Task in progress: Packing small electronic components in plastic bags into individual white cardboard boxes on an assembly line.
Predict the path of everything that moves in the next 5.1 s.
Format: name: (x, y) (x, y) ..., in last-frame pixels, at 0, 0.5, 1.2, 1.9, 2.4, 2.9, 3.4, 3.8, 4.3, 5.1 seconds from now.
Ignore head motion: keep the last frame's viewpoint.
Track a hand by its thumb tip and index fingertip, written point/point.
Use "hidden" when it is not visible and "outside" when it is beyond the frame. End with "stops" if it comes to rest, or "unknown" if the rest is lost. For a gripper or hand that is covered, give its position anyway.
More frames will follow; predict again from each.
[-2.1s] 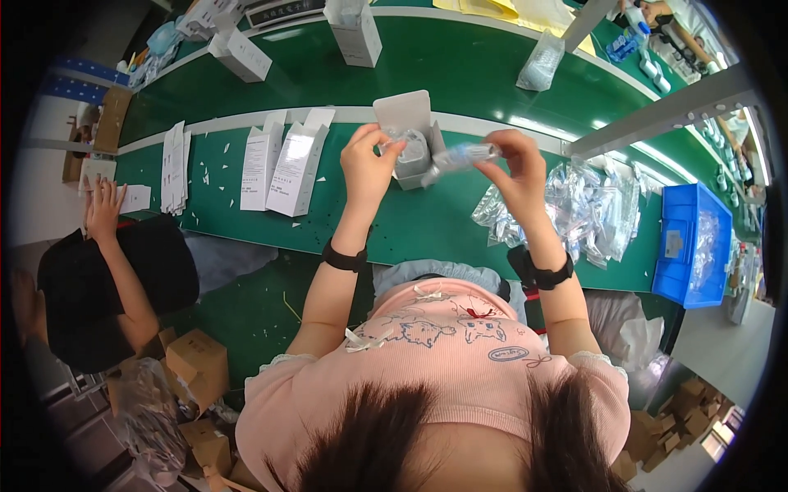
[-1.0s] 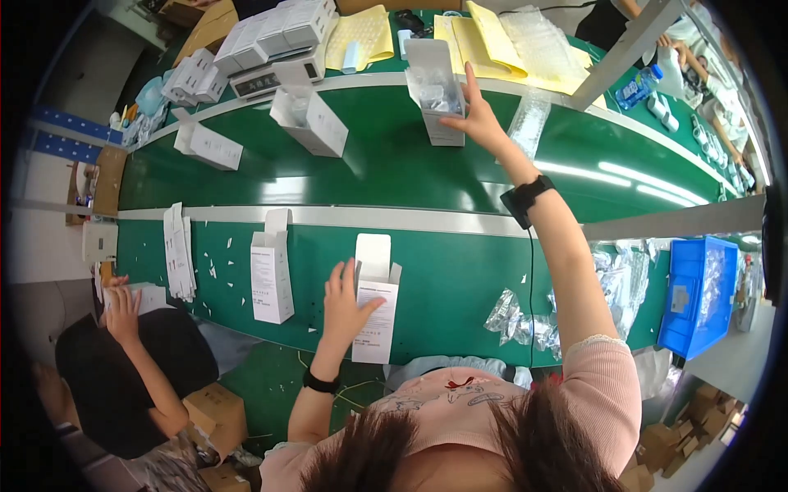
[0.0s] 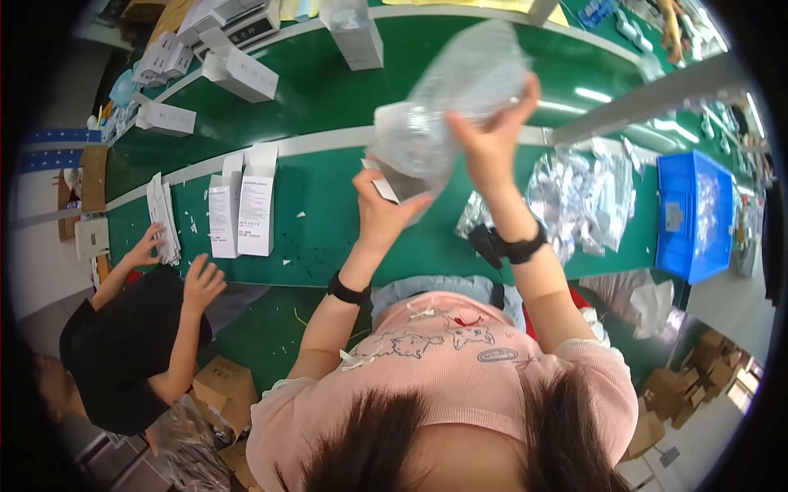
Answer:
white cardboard box: (400, 178) (392, 181) (410, 175) (408, 171) (422, 74) (421, 27) stops
white cardboard box: (256, 207) (256, 207) (256, 207) (256, 207) (257, 202) (349, 212) (383, 202) (450, 185) (470, 155) (459, 174)
bubble-wrapped device: (449, 105) (407, 179) (418, 180) hidden hidden hidden hidden hidden hidden hidden
bubble-wrapped device: (612, 197) (612, 197) (612, 197) (612, 197) (612, 197) (612, 197) (602, 207) (632, 192) (426, 161) (443, 174)
small plastic bag of parts: hidden hidden (455, 196) (416, 180) (427, 65) hidden hidden hidden hidden hidden
left hand: (427, 196)/(377, 170) (425, 211)/(367, 193) (401, 182)/(390, 188) (394, 170)/(383, 171) (273, 216)/(251, 180) (351, 203)/(331, 167) (386, 201)/(368, 149) (448, 210)/(428, 155) (453, 207)/(431, 187) (466, 210)/(421, 183)
right hand: (460, 108)/(520, 67) (485, 198)/(486, 167) (472, 190)/(480, 179) (444, 219)/(426, 191) (427, 102)/(452, 36) (489, 146)/(489, 116) (599, 191)/(614, 175) (648, 194)/(666, 174) (447, 200)/(460, 166) (529, 179)/(536, 162)

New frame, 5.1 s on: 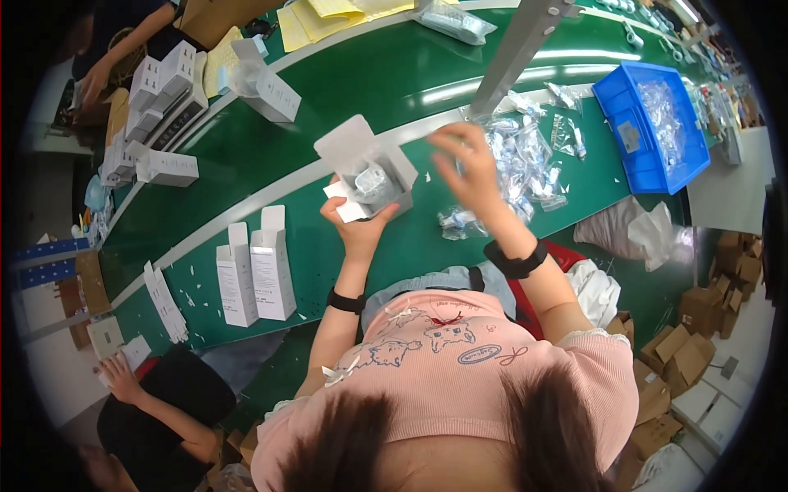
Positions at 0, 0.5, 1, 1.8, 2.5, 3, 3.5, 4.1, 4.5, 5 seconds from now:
white cardboard box: (369, 178) (388, 185) (381, 197) (347, 147) (287, 84) stops
white cardboard box: (272, 271) (272, 271) (272, 271) (283, 258) (332, 235) (374, 176) (387, 203) (410, 204) (379, 189) (378, 188)
bubble-wrapped device: (372, 184) (384, 191) (377, 182) (359, 147) (323, 85) hidden hidden hidden hidden hidden
bubble-wrapped device: (453, 21) (453, 21) (453, 21) (453, 21) (381, 33) (411, 71) (388, 158) (428, 197) (409, 222) (401, 215)
small plastic bag of parts: hidden (546, 99) (389, 180) (369, 157) (334, 92) hidden hidden hidden hidden hidden
left hand: (399, 208)/(347, 199) (393, 206)/(371, 193) (373, 193)/(361, 193) (308, 256)/(272, 234) (347, 245)/(315, 210) (406, 209)/(361, 179) (418, 207)/(363, 199) (441, 209)/(397, 208) (409, 212)/(356, 206) (387, 211)/(364, 205)
right hand: (441, 157)/(438, 139) (528, 103)/(528, 92) (412, 193)/(406, 183) (383, 179)/(365, 127) (379, 52)/(367, 20) (409, 68)/(423, 18) (407, 180)/(419, 125) (417, 206)/(420, 168) (510, 125)/(510, 109) (502, 135)/(498, 122)

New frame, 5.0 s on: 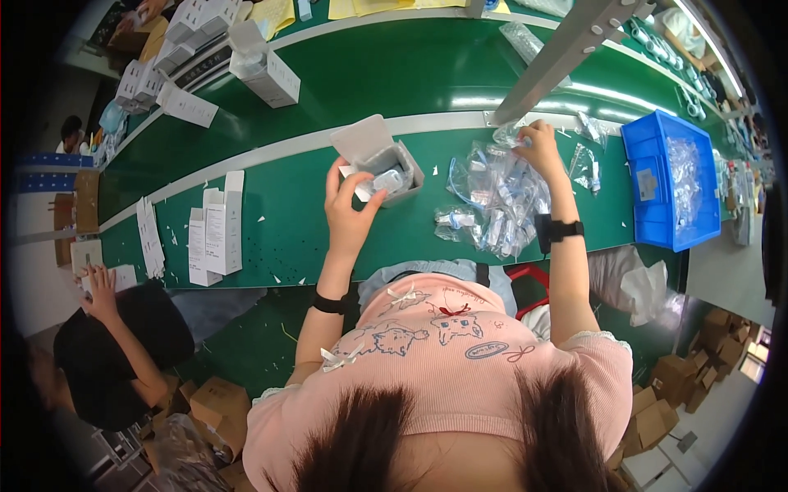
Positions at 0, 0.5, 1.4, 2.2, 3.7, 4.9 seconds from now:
white cardboard box: (382, 166) (387, 164) (375, 168) (387, 28) (277, 59) (277, 59)
white cardboard box: (224, 228) (224, 228) (224, 228) (316, 224) (392, 184) (390, 176)
bubble-wrapped device: (527, 47) (527, 47) (527, 47) (527, 47) (398, 164) (396, 172)
small plastic bag of parts: (512, 134) (457, 130) (379, 173) (391, 23) hidden hidden
left hand: (386, 193)/(363, 180) (364, 168)/(350, 168) (253, 205)/(220, 190) (321, 215)/(290, 193) (415, 206)/(365, 191) (382, 179)/(370, 182)
right hand: (520, 149)/(520, 135) (468, 148)/(471, 119) (400, 177)/(397, 139) (406, 10)/(402, 7) (429, 200)/(424, 162) (467, 168)/(482, 148)

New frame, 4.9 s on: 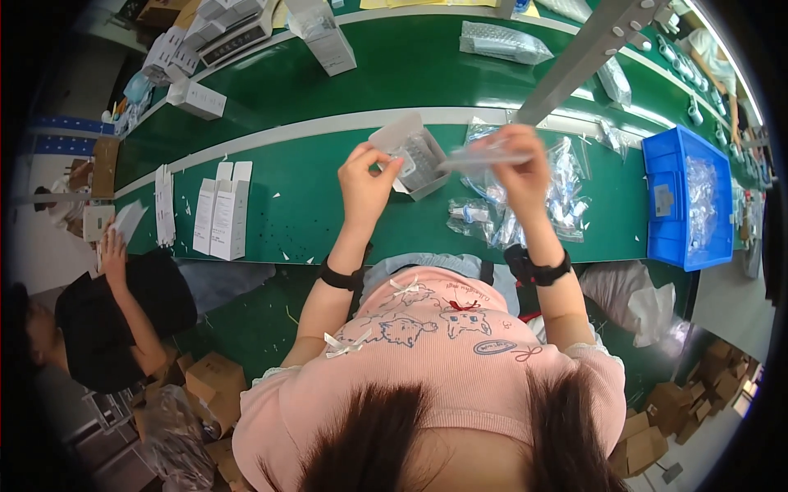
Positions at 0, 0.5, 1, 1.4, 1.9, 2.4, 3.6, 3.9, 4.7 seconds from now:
white cardboard box: (410, 160) (411, 158) (410, 160) (403, 145) (341, 30) (225, 72) stops
white cardboard box: (229, 215) (229, 215) (229, 215) (236, 213) (301, 201) (313, 202) (409, 189) (423, 192) (406, 145)
bubble-wrapped device: (505, 43) (505, 43) (505, 43) (505, 43) (505, 43) (425, 33) (426, 107) (428, 136) (421, 147)
small plastic bag of parts: (485, 155) (425, 156) (428, 157) (424, 157) (350, 36) (326, 52) hidden hidden hidden
left hand: (402, 164)/(390, 165) (398, 159)/(388, 160) (399, 163)/(390, 160) (261, 204)/(229, 185) (323, 220)/(290, 186) (329, 209)/(307, 171) (437, 194)/(391, 165) (449, 209)/(411, 183) (408, 181)/(373, 155)
right hand: (486, 159)/(502, 140) (453, 165)/(442, 156) (430, 186)/(425, 165) (419, 174)/(423, 112) (339, 40)/outside (435, 65)/(415, 38) (433, 118)/(475, 81) (435, 165)/(452, 129) (560, 155)/(575, 149)

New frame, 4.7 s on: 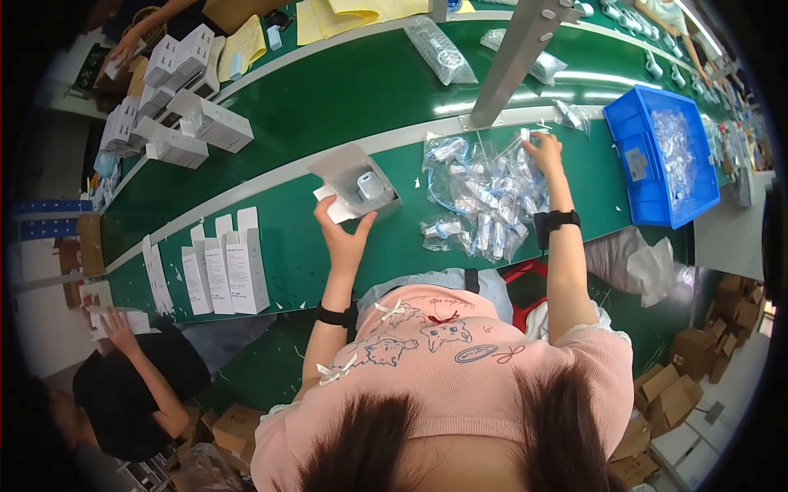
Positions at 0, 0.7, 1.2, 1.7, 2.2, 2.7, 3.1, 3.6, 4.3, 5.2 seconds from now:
white cardboard box: (357, 184) (354, 190) (341, 192) (313, 184) (246, 63) (148, 158) stops
white cardboard box: (246, 268) (246, 268) (246, 268) (243, 260) (302, 245) (309, 222) (330, 178) (334, 220) (321, 211) (309, 208)
bubble-wrapped device: (440, 50) (440, 50) (440, 50) (440, 50) (440, 50) (348, 73) (423, 116) (321, 183) (319, 215) hidden
small plastic bag of parts: (522, 145) (462, 149) (374, 175) (373, 189) (306, 71) (293, 79) hidden hidden hidden hidden
small plastic bag of parts: hidden hidden hidden hidden hidden hidden hidden hidden (441, 134) (326, 209)
left hand: (371, 214)/(332, 197) (350, 186)/(337, 186) (344, 183)/(336, 184) (265, 262)/(233, 242) (315, 253)/(285, 226) (321, 237)/(290, 207) (365, 212)/(324, 175) (378, 217)/(327, 213) (344, 220)/(309, 210) (312, 206)/(304, 210)
right hand: (523, 144)/(536, 134) (467, 149)/(486, 132) (373, 219)/(377, 211) (375, 209)/(362, 143) (297, 91)/(298, 40) (360, 76)/(363, 44) (420, 80)/(441, 57) (342, 181)/(340, 148) (444, 142)/(435, 121) (348, 243)/(320, 222)

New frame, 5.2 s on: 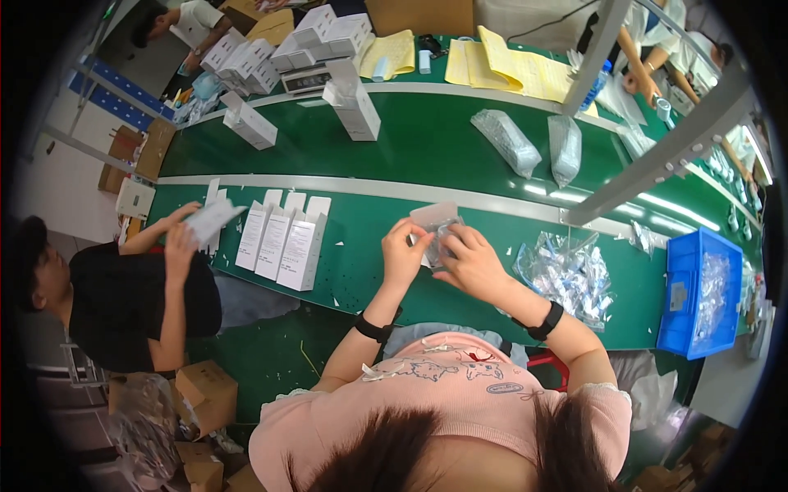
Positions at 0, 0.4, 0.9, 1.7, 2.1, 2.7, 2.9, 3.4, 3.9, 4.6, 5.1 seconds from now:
white cardboard box: (437, 236) (430, 204) (409, 79) (371, 88) stops
white cardboard box: (302, 250) (327, 253) (363, 247) (423, 224) (432, 252) (424, 230) (430, 228) (425, 229) (469, 172) (508, 90) (508, 90)
white cardboard box: (273, 241) (273, 241) (273, 241) (273, 241) (273, 241) (273, 241) (273, 241) (273, 241) (305, 242) (368, 251) (378, 221)
bubble-wrapped device: (506, 141) (506, 141) (506, 141) (488, 172) (438, 212) (431, 234) (434, 233) hidden hidden hidden hidden
bubble-wrapped device: (564, 149) (564, 149) (564, 149) (564, 149) (564, 149) (564, 149) (564, 149) (564, 149) (564, 149) (564, 149) (455, 160)
small plastic bag of parts: (443, 242) (438, 219) (413, 78) hidden hidden hidden hidden hidden hidden hidden hidden
small plastic bag of parts: hidden hidden hidden hidden hidden (551, 254) (560, 234) (429, 229) hidden hidden hidden
left hand: (429, 234)/(421, 234) (343, 247)/(323, 217) (384, 259)/(364, 224) (430, 244)/(411, 195) (456, 262)/(426, 221) (433, 263)/(402, 228) (429, 248)/(416, 231) (417, 227)/(408, 226) (324, 260)/(307, 225) (375, 244)/(359, 223) (391, 244)/(371, 202)
right hand: (447, 279)/(436, 252) (439, 242)/(452, 188) (409, 95)/(428, 63) (501, 140)/(519, 130) (462, 223)/(471, 192) (553, 255)/(548, 241) (557, 233)/(560, 216) (441, 257)/(435, 236) (472, 192)/(486, 172) (479, 112)/(490, 90) (446, 134)/(466, 112)

